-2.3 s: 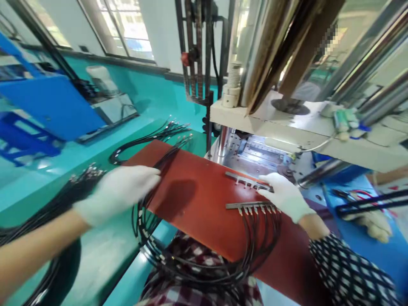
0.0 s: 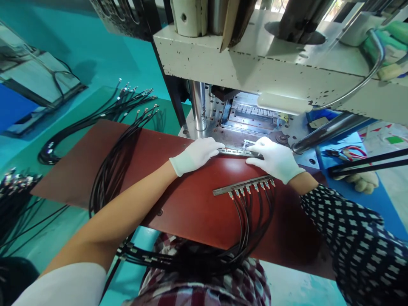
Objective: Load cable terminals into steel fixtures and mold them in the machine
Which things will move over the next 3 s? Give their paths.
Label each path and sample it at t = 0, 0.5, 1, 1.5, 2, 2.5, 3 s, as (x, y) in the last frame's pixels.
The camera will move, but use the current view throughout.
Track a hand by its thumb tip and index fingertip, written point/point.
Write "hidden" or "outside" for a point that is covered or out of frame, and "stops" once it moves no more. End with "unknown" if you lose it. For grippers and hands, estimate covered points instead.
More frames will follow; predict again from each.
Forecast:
steel fixture bar: (235, 152) (241, 155) (241, 156) (245, 155) (240, 153) stops
left hand: (218, 150)/(223, 148) (219, 154)/(222, 150) (230, 158)/(231, 154) (235, 151)/(231, 156) (234, 151)/(237, 150) (233, 153)/(230, 158) (235, 153)/(240, 152)
right hand: (249, 156)/(249, 148) (261, 160)/(259, 152) (248, 159)/(244, 153) stops

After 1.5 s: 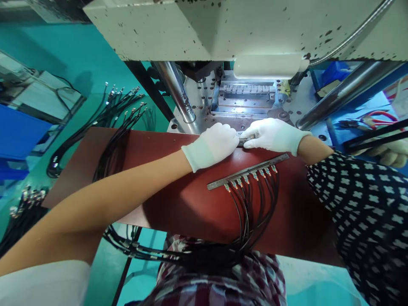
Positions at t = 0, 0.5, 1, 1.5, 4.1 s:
black cable bundle with metal terminals and white labels: (135, 249) (135, 249) (135, 249) (135, 249) (159, 257)
steel fixture bar: (241, 141) (236, 140) (238, 141) (236, 140) (235, 150)
steel fixture bar: (248, 172) (248, 172) (248, 172) (248, 172) (255, 165)
left hand: (228, 139)/(225, 145) (226, 138)/(231, 137) (226, 141)/(226, 147) (228, 140)/(234, 139) (255, 176)/(248, 171)
right hand: (245, 144)/(240, 141) (245, 144)/(242, 143) (245, 144)/(242, 143) (245, 144)/(241, 142) (390, 237)/(372, 213)

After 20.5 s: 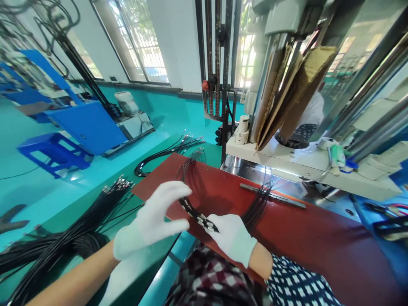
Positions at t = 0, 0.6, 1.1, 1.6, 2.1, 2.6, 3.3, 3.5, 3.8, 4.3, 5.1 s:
black cable bundle with metal terminals and white labels: (205, 223) (210, 224) outside outside outside outside outside outside outside outside outside
steel fixture bar: (272, 196) (272, 196) (272, 196) (272, 196) (276, 196) (249, 195) (229, 193) (266, 208) (279, 215) (277, 210) (280, 214)
left hand: (184, 211)/(182, 194) (223, 236)/(223, 246) outside (296, 193)/(303, 196) (256, 190)/(261, 185) (238, 195)/(238, 193) (225, 196)/(222, 205) (266, 202)/(265, 219) (286, 205)/(280, 223) (283, 204)/(277, 219) (284, 210)/(276, 223)
right hand: (205, 226)/(209, 228) (254, 184)/(217, 179) outside (287, 249)/(281, 248) (282, 222)/(276, 230) (276, 221)/(269, 221) (270, 241)/(263, 237) (274, 248)/(266, 249) (276, 238)/(278, 246) (269, 238)/(273, 249) (276, 239)/(272, 235)

